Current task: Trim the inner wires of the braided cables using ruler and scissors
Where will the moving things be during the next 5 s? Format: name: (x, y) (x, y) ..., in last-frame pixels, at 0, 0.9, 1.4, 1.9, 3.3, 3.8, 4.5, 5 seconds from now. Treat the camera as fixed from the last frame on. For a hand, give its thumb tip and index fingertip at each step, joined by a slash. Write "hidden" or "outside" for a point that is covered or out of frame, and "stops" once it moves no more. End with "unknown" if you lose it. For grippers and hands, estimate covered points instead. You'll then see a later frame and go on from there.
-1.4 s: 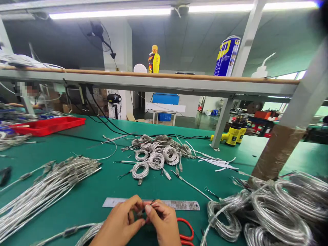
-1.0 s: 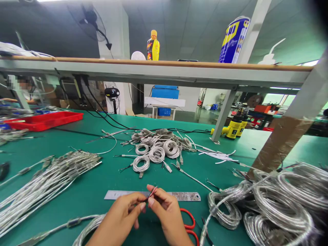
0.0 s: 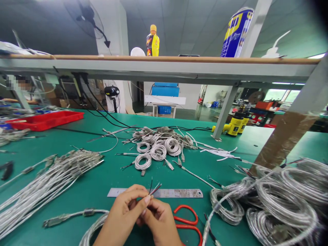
silver braided USB cable: (148, 198) (140, 210) (137, 212) (138, 211) (149, 196) (150, 198) (146, 196) (146, 197)
left hand: (152, 196)/(155, 204) (149, 193)/(150, 195) (148, 191)/(151, 194) (148, 190)/(152, 190) (151, 198)/(156, 205) (153, 196)/(153, 211) (147, 193)/(153, 196) (149, 196)/(152, 195)
right hand: (141, 207)/(133, 212) (132, 225)/(134, 229) (132, 226)/(134, 231) (133, 222)/(129, 230) (154, 190)/(157, 189) (153, 191)/(152, 207) (141, 206)/(136, 206) (136, 213)/(136, 213)

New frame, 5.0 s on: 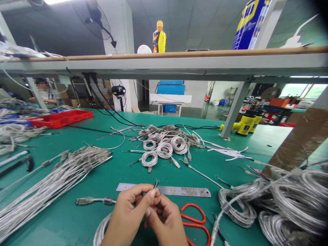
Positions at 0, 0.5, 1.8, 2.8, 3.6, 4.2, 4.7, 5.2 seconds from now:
silver braided USB cable: (153, 193) (151, 198) (152, 196) (157, 200) (159, 198) (160, 199) (160, 199) (156, 196)
left hand: (157, 192)/(159, 192) (154, 193)/(156, 188) (157, 193)/(160, 190) (161, 204)/(160, 212) (159, 204)/(160, 213) (161, 205)/(160, 214) (162, 206)/(161, 214) (161, 201)/(160, 200)
right hand: (144, 208)/(144, 208) (140, 216)/(142, 218) (148, 207)/(144, 210) (159, 190)/(160, 196) (161, 185)/(162, 192) (162, 184)/(163, 190) (163, 184)/(164, 190) (164, 179)/(159, 182)

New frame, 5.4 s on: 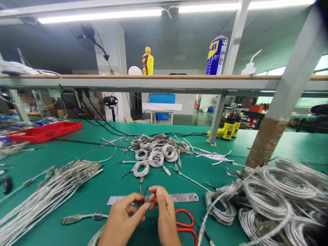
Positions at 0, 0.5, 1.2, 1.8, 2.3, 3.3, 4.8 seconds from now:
silver braided USB cable: (144, 201) (143, 200) (143, 194) (141, 198) (133, 211) (141, 201) (150, 205)
left hand: (150, 204)/(149, 204) (147, 200)/(144, 205) (145, 192)/(144, 213) (145, 198)/(147, 200) (140, 193)/(142, 192) (146, 194)/(147, 199) (151, 210)/(153, 218)
right hand: (159, 189)/(149, 191) (138, 210)/(142, 206) (144, 203)/(136, 215) (140, 211)/(129, 226) (136, 217)/(128, 228) (148, 196)/(146, 200) (151, 191)/(153, 198)

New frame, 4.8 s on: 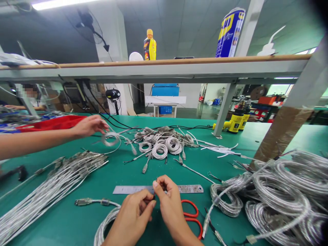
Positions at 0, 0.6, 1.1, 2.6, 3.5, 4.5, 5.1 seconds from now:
silver braided USB cable: (154, 195) (150, 189) (145, 188) (139, 200) (140, 198) stops
red-handled scissors: (189, 217) (189, 217) (189, 217) (189, 217) (170, 194) (159, 204) (159, 202)
left hand: (155, 201)/(157, 208) (151, 188)/(154, 190) (149, 187)/(153, 188) (146, 187)/(148, 186) (147, 185)/(153, 189) (149, 186)/(149, 196) (148, 183)/(150, 192)
right hand: (155, 182)/(157, 189) (156, 181)/(157, 183) (142, 195)/(141, 196) (135, 211)/(133, 206) (178, 193)/(176, 195) (149, 205)/(162, 211) (149, 200)/(164, 213)

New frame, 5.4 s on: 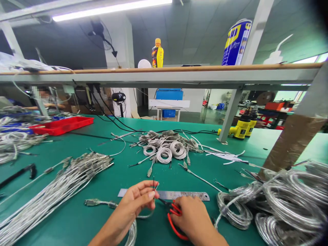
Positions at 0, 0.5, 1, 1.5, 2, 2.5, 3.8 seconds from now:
silver braided USB cable: (153, 200) (157, 201) (152, 201) (149, 203) (144, 206) (145, 205) (144, 203)
red-handled scissors: (173, 210) (179, 207) (179, 207) (179, 207) (179, 207) (172, 208) (166, 210)
left hand: (156, 189)/(158, 184) (162, 200)/(161, 202) (158, 192)/(157, 197) (157, 192)/(156, 194) (155, 189)/(154, 195) stops
right hand: (175, 211)/(178, 213) (160, 195)/(156, 197) (151, 210)/(152, 208) (145, 215)/(147, 214) (157, 211)/(155, 207) (183, 209)/(177, 204) (154, 210)/(171, 220)

